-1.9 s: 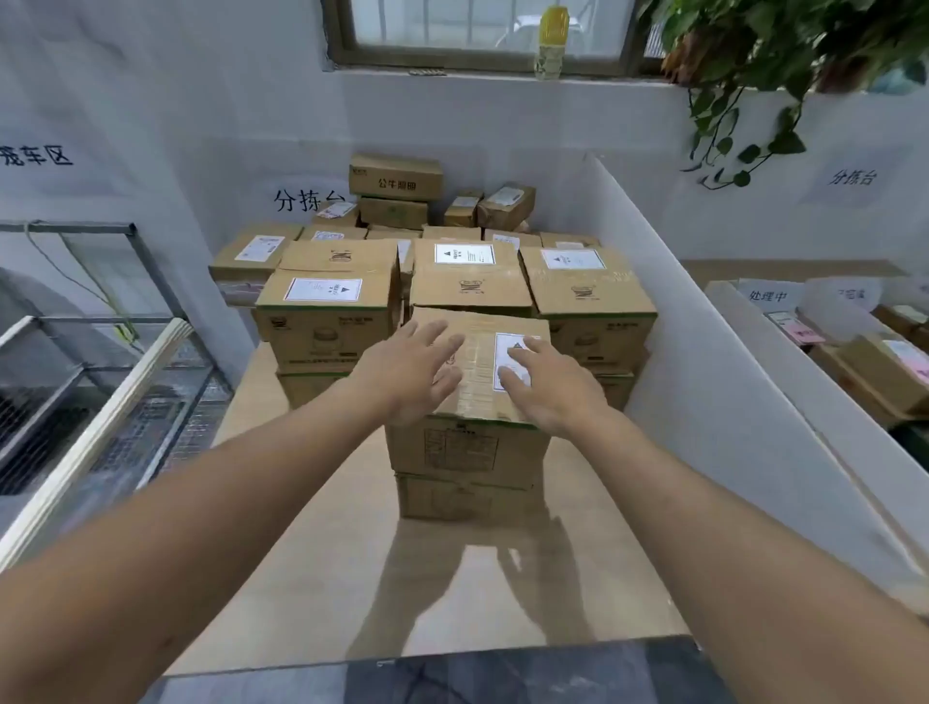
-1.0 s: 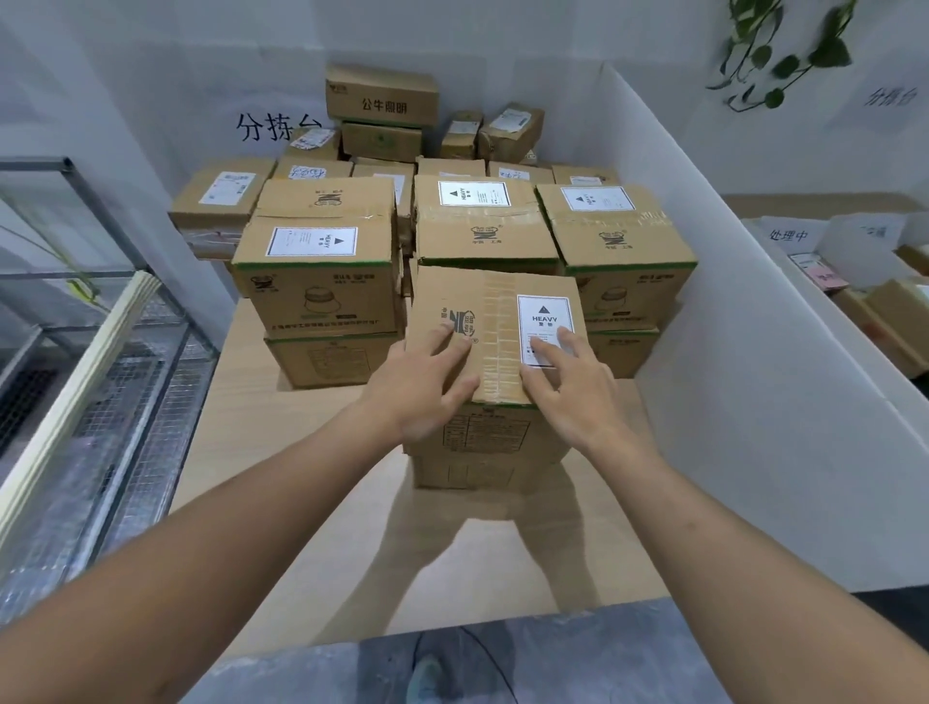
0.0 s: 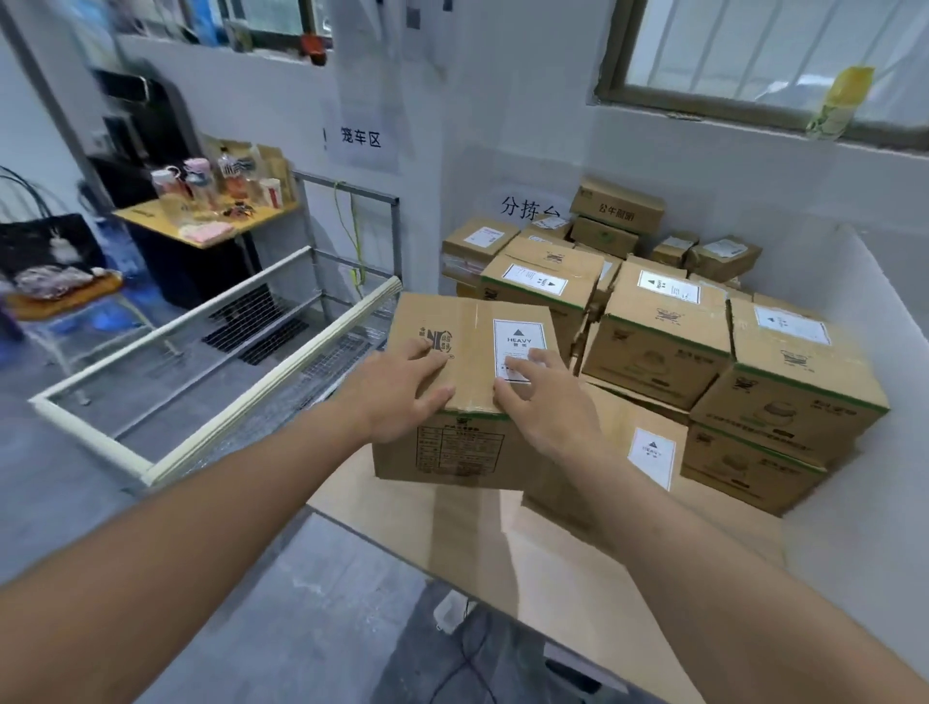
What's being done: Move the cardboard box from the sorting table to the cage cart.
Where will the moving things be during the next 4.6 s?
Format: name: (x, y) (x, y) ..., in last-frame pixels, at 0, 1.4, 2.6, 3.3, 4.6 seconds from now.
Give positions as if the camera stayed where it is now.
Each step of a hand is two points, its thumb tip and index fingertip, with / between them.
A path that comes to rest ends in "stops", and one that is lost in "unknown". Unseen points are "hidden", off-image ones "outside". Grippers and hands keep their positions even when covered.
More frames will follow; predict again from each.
cardboard box with HEAVY label: (467, 389) (237, 278) (284, 245) (301, 254) (320, 307)
left hand: (453, 384)/(447, 350) (216, 269)/(220, 260) (274, 236)/(274, 235) (294, 252)/(291, 252) (327, 315)/(318, 312)
right hand: (497, 377)/(509, 355) (251, 267)/(265, 263) (295, 236)/(302, 237) (310, 251)/(315, 248) (327, 308)/(331, 299)

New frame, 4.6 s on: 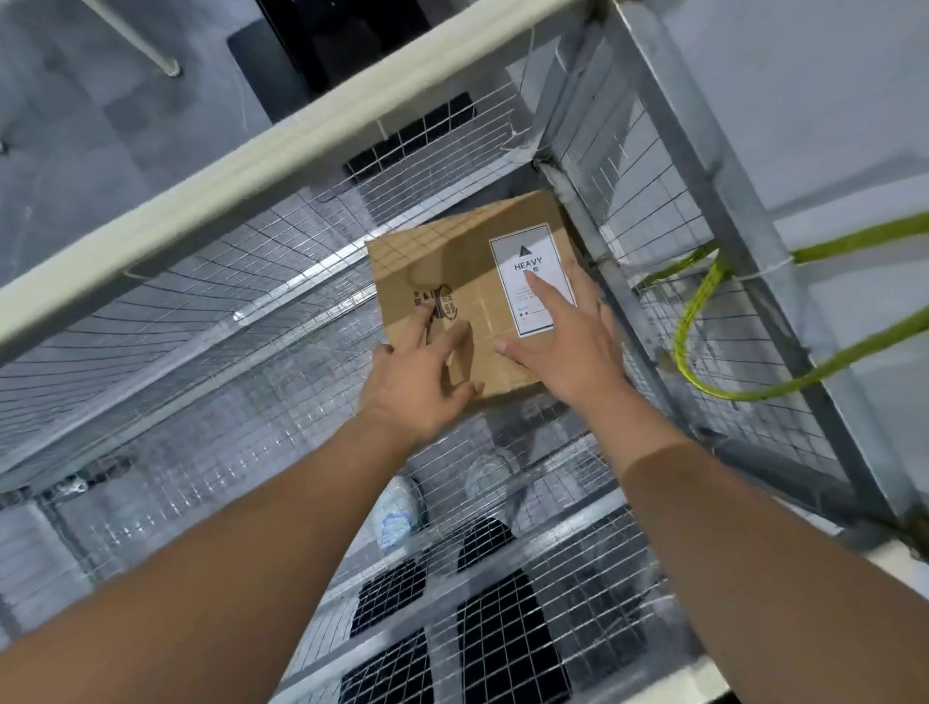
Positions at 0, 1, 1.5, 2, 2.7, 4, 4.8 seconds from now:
cardboard box with HEAVY label: (479, 298) (467, 275) (472, 269) (476, 268) (492, 270) stops
left hand: (480, 383)/(461, 319) (459, 364)/(471, 328) (458, 361)/(476, 323) (459, 356)/(482, 315) (450, 341)/(436, 299) unknown
right hand: (495, 340)/(532, 271) (477, 323)/(511, 295) (487, 319)/(519, 286) (491, 316)/(520, 294) (476, 315)/(490, 281) unknown

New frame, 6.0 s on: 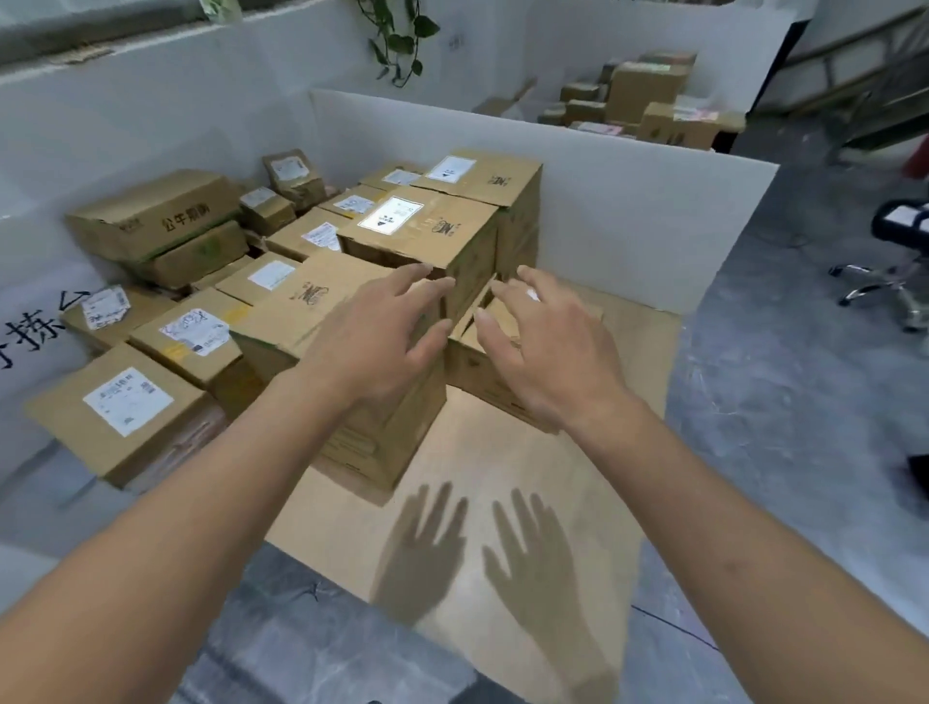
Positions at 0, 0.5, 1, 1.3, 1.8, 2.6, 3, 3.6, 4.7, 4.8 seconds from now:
cardboard box with HEAVY label: (491, 356) (491, 356) (491, 356) (491, 356) (513, 372) (534, 370) (552, 354) (492, 381) outside outside
left hand: (450, 317)/(453, 272) (560, 343)/(550, 310) (565, 334)/(547, 313) (562, 346)/(543, 338) (555, 356)/(528, 343) (590, 360)/(563, 347) (631, 356)/(596, 334) (668, 400)/(600, 372) unknown
right hand: (485, 307)/(496, 283) (585, 331)/(585, 309) (587, 326)/(578, 312) (572, 330)/(559, 318) (585, 332)/(568, 317) (614, 340)/(592, 321) (660, 330)/(636, 303) (674, 353)/(629, 309) outside outside

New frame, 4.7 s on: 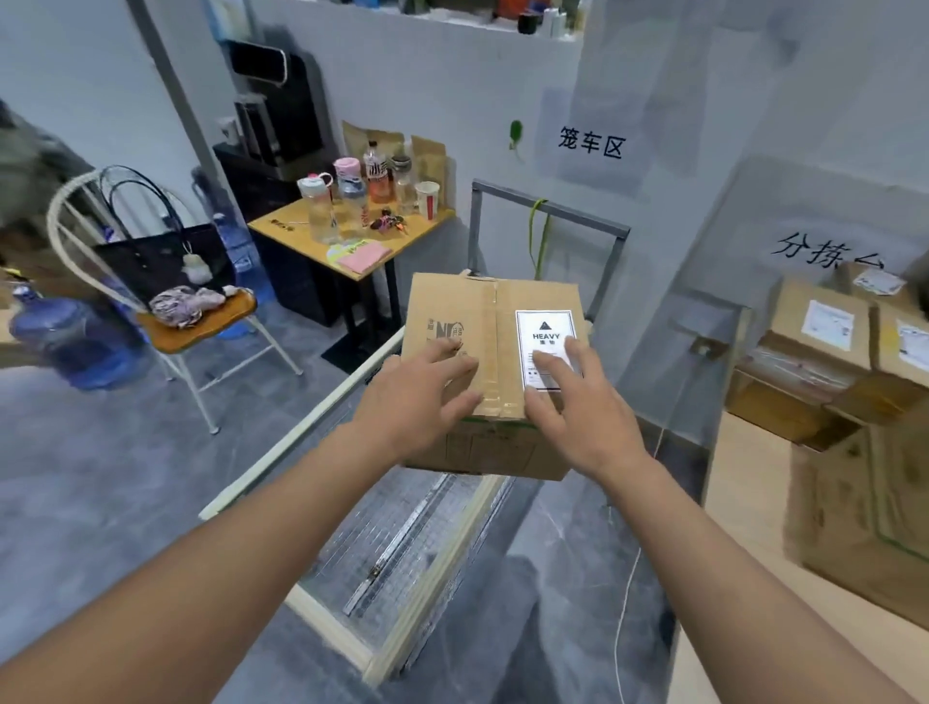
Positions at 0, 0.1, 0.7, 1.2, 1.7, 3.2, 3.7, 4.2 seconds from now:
cardboard box with HEAVY label: (491, 372) (473, 355) (459, 304) (462, 310) (485, 313) (514, 357) (511, 355) (514, 372)
left hand: (481, 390)/(475, 361) (465, 370)/(458, 346) (459, 311)/(444, 303) (462, 312)/(449, 306) (491, 319)/(477, 317) (525, 366)/(515, 363) (529, 369)/(512, 362) (528, 386)/(508, 372)
right hand: (529, 386)/(538, 351) (509, 367)/(516, 338) (481, 310)/(478, 297) (481, 308)/(479, 300) (498, 310)/(494, 306) (527, 355)/(516, 345) (530, 356)/(519, 348) (525, 370)/(516, 357)

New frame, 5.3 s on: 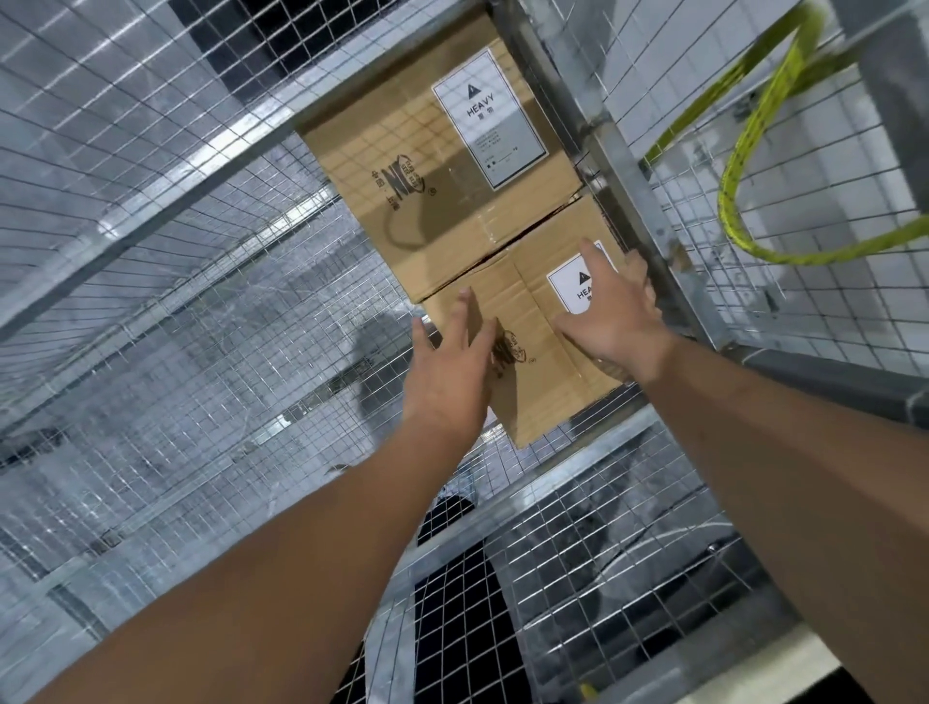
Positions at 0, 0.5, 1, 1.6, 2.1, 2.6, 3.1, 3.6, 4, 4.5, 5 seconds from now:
cardboard box with HEAVY label: (537, 316) (535, 319) (542, 317) (557, 320) stops
left hand: (475, 387)/(490, 309) (468, 389)/(481, 311) (483, 390)/(490, 317) (475, 365)/(463, 315) (330, 568)/(325, 394) unknown
right hand: (561, 317)/(585, 237) (558, 279)/(593, 219) (554, 283)/(595, 223) (513, 323)/(530, 271) (454, 531)/(491, 383) unknown

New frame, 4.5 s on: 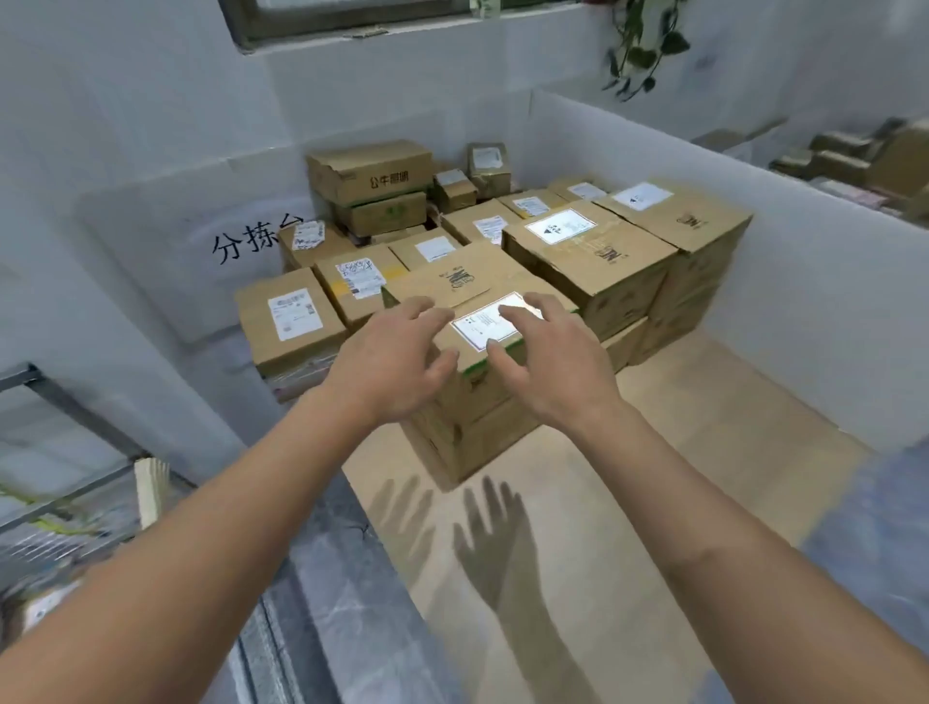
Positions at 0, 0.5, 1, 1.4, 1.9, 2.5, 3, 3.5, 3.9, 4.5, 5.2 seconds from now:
cardboard box with HEAVY label: (472, 312) (474, 322) (476, 350) (460, 364) (305, 464) outside outside outside outside outside outside
left hand: (458, 344)/(452, 302) (488, 340)/(469, 319) (470, 356)/(454, 335) (467, 365)/(443, 341) (288, 520)/(256, 476) outside outside outside outside outside outside
right hand: (494, 340)/(507, 309) (533, 312)/(532, 294) (526, 341)/(522, 316) (502, 354)/(500, 320) (340, 484)/(332, 415) outside outside outside outside (52, 695)/(5, 694) outside

